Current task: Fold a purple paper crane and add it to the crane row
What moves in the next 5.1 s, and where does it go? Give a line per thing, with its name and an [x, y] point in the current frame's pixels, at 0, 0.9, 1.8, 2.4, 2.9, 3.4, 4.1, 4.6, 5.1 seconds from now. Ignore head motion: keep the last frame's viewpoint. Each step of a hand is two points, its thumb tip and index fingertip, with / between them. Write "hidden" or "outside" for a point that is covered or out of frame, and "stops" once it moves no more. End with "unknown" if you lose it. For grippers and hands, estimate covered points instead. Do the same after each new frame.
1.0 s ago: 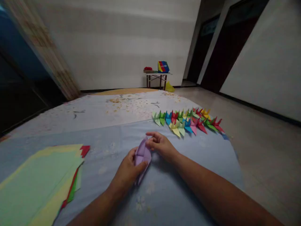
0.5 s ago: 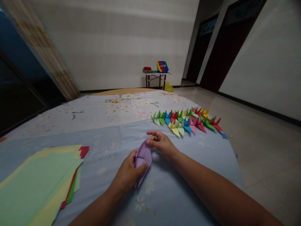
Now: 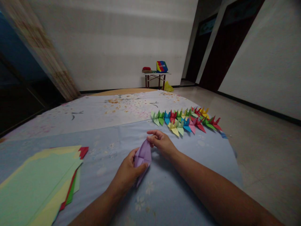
purple folded origami paper: [143, 159] [141, 152] [143, 157] [143, 159] [144, 158] [143, 158] [144, 160] stops
left hand: [149, 162]/[144, 148] [143, 151]/[140, 142] [141, 152]/[142, 151] [138, 156]/[137, 157] [139, 172]/[145, 163] [136, 175]/[145, 162] [139, 186]/[144, 166] [137, 186]/[144, 165] [133, 153]/[139, 146]
right hand: [148, 138]/[148, 134] [142, 147]/[146, 147] [142, 152]/[146, 149] [144, 156]/[144, 150] [143, 156]/[145, 153] [146, 160]/[145, 155] [146, 162]/[144, 157] [145, 162]/[143, 157] [145, 163]/[141, 161]

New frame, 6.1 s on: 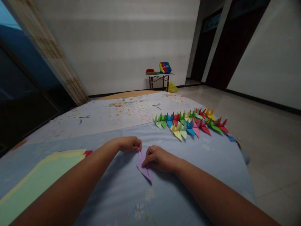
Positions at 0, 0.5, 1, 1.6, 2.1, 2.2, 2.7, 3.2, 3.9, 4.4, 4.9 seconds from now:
left hand: [139, 152]/[139, 153] [140, 153]/[140, 152] [135, 157]/[135, 160] [136, 166]/[135, 173] [140, 163]/[143, 156] [140, 164]/[143, 156] [139, 164]/[141, 156] [141, 169]/[144, 160] [142, 182]/[147, 167] [142, 184]/[147, 166] [147, 180]/[148, 166]
right hand: [146, 168]/[142, 167] [147, 168]/[140, 166] [146, 169]/[141, 168] [146, 167]/[141, 169] [146, 168]/[141, 168] [146, 168]/[141, 168] [147, 166]/[143, 163] [147, 165]/[144, 160] stops

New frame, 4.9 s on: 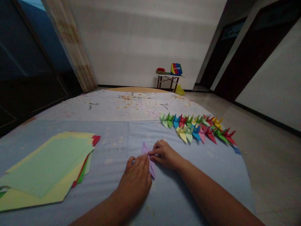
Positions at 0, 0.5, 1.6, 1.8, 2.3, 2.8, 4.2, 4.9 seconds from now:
purple folded origami paper: [149, 160] [149, 159] [149, 158] [149, 158] [150, 159] [150, 159] [144, 154] [146, 155]
left hand: [149, 174]/[151, 161] [152, 175]/[152, 160] [154, 175]/[152, 159] [154, 175]/[152, 159] [153, 176]/[152, 159] [153, 176]/[152, 159] [144, 149]/[139, 143] [144, 154]/[143, 148]
right hand: [151, 159]/[148, 155] [151, 154]/[149, 155] [145, 143]/[147, 144] [143, 147]/[146, 144] [141, 149]/[146, 144] [144, 141]/[145, 140] [149, 144]/[152, 143] [148, 154]/[149, 147]

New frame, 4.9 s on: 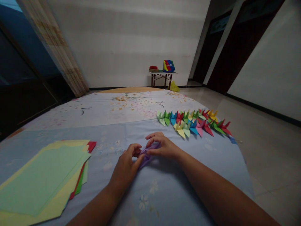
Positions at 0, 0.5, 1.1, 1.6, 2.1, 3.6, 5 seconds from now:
purple folded origami paper: [146, 156] [144, 156] [144, 160] [145, 164] [145, 165] [145, 165] [148, 157]
left hand: [143, 155]/[141, 149] [143, 153]/[140, 150] [144, 153]/[140, 149] [144, 154]/[145, 156] [144, 157]/[144, 161] [143, 152]/[143, 149] [143, 156]/[144, 146]
right hand: [148, 154]/[147, 148] [147, 153]/[148, 149] [146, 154]/[147, 151] [146, 157]/[146, 154] [146, 158]/[146, 156] [146, 156]/[147, 155] [147, 150]/[147, 153]

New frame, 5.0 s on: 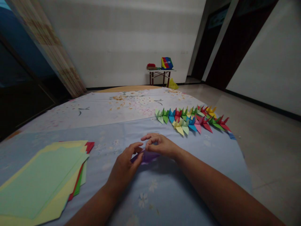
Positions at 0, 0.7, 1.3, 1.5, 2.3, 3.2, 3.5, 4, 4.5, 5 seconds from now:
purple folded origami paper: [147, 156] [146, 156] [144, 159] [144, 160] [144, 160] [144, 154] [142, 148] [146, 152] [149, 154] [150, 152]
left hand: [142, 155]/[143, 145] [143, 153]/[141, 144] [142, 151]/[142, 151] [142, 152]/[143, 153] [140, 156]/[141, 159] [140, 147]/[136, 142] [137, 145]/[133, 140] [142, 148]/[142, 150] [139, 150]/[139, 145] [157, 174]/[154, 155]
right hand: [146, 149]/[146, 152] [146, 151]/[146, 150] [146, 152]/[145, 150] [145, 153]/[145, 151] [145, 154]/[144, 153] [147, 138]/[147, 125] [146, 140]/[145, 132] [144, 145]/[144, 136] [150, 145]/[147, 138] [148, 146]/[150, 137]

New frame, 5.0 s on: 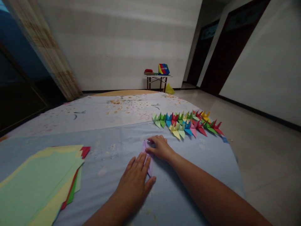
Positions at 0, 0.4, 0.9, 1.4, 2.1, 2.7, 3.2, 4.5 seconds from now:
right hand: [146, 151]/[147, 142] [146, 144]/[146, 143] [145, 141]/[145, 142] [145, 139]/[145, 139] [146, 146]/[147, 145] [147, 144]/[147, 145] [147, 144]/[147, 144] [142, 146]/[148, 144]

